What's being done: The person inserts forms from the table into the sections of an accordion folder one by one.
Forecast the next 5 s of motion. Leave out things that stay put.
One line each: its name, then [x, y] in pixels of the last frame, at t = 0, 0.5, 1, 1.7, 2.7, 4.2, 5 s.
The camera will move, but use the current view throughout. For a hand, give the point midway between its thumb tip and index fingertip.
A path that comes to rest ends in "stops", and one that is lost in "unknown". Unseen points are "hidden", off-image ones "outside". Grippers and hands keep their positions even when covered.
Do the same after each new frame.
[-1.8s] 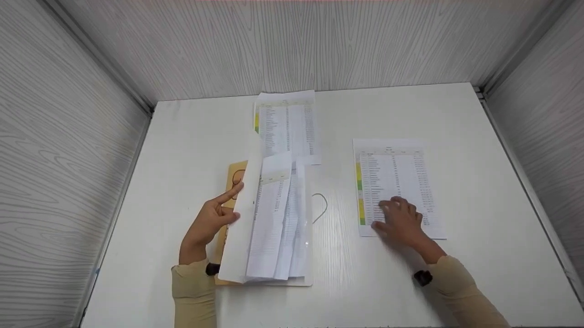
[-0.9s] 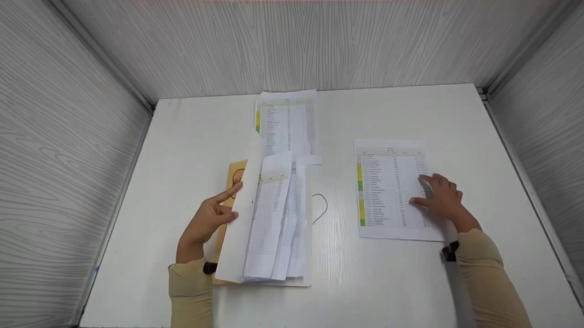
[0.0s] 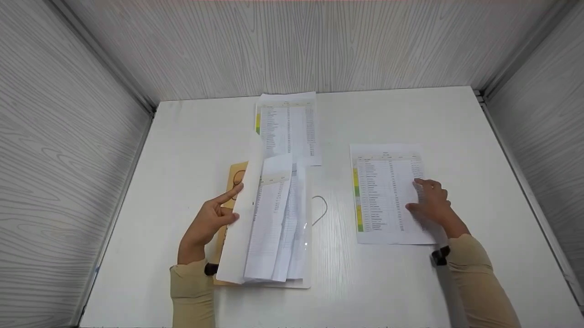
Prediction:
printed form with yellow-green stripe: [391, 193] [393, 192] [387, 192] [383, 186] [359, 184] [357, 181] [346, 187]
right hand: [407, 188] [406, 189] [409, 187] [409, 180] [385, 178] [380, 177] [367, 185]

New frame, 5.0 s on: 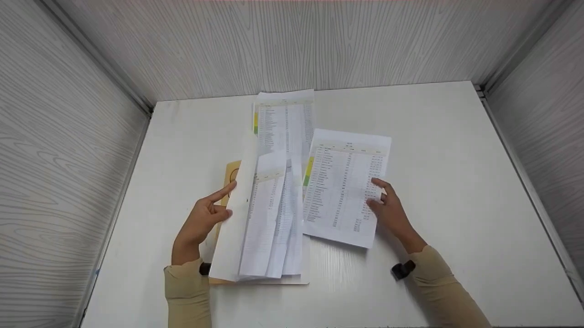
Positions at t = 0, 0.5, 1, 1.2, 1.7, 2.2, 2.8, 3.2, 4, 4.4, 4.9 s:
printed form with yellow-green stripe: [345, 186] [340, 187] [334, 182] [334, 182] [340, 183] [329, 193] [325, 212] [320, 217] [310, 217] [309, 218] [304, 217]
right hand: [367, 184] [361, 184] [358, 181] [358, 181] [361, 183] [352, 188] [347, 204] [339, 208] [314, 206] [322, 207] [310, 206]

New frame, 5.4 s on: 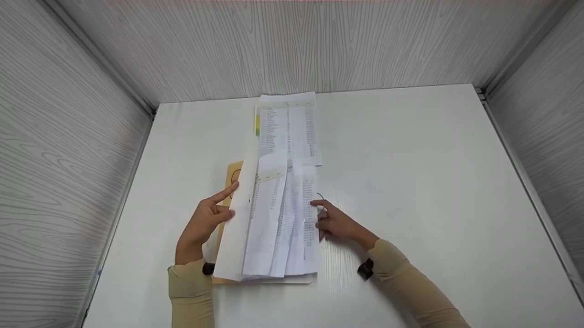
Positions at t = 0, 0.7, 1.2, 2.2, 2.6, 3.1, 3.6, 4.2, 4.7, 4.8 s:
printed form with yellow-green stripe: [287, 128] [287, 128] [287, 128] [287, 128] [287, 128] [287, 128] [287, 127] [302, 131] [324, 143] [330, 146]
right hand: [310, 209] [309, 206] [305, 205] [313, 188] [321, 169] [319, 163] [316, 165] [336, 170] [360, 184] [367, 188]

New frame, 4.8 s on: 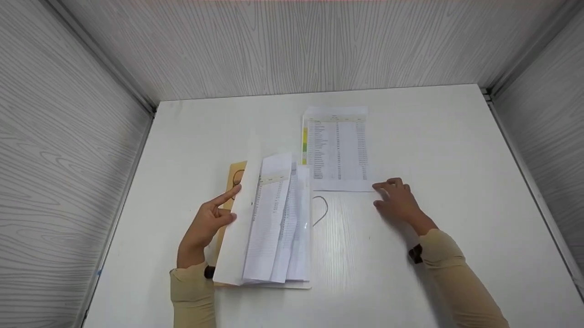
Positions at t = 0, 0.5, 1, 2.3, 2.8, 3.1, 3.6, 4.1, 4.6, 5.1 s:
printed form with yellow-green stripe: [336, 149] [357, 160] [357, 160] [360, 161] [369, 162] [376, 159] [373, 152] [350, 160] [332, 192] [317, 213]
right hand: [371, 189] [392, 199] [382, 169] [381, 172] [388, 172] [394, 166] [393, 162] [374, 170] [359, 197] [346, 214]

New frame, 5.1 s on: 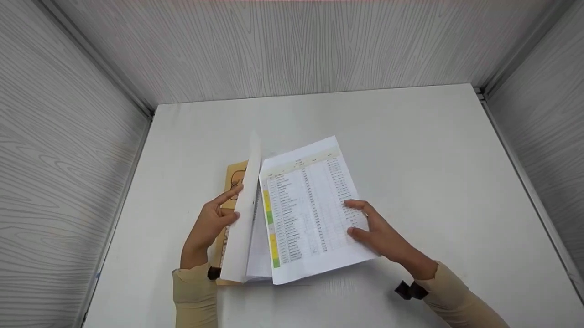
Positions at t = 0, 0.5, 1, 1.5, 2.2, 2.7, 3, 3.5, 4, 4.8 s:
printed form with yellow-green stripe: [313, 210] [295, 209] [295, 209] [294, 210] [291, 209] [291, 206] [288, 205] [282, 206] [276, 211] [276, 209]
right hand: [342, 211] [319, 216] [320, 187] [320, 188] [313, 190] [314, 186] [309, 183] [301, 189] [287, 192] [289, 189]

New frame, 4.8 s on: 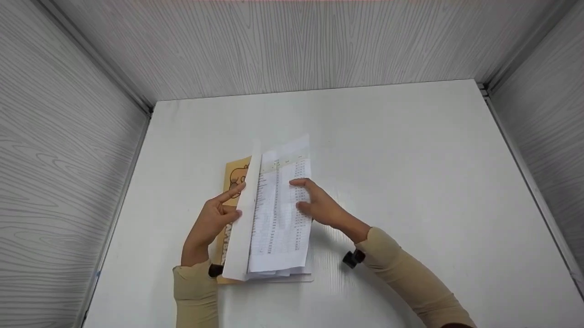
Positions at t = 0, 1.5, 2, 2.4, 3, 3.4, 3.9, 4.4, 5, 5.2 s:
right hand: [289, 188] [287, 191] [277, 194] [283, 187] [287, 174] [283, 176] [278, 177] [272, 180] [276, 199] [274, 200]

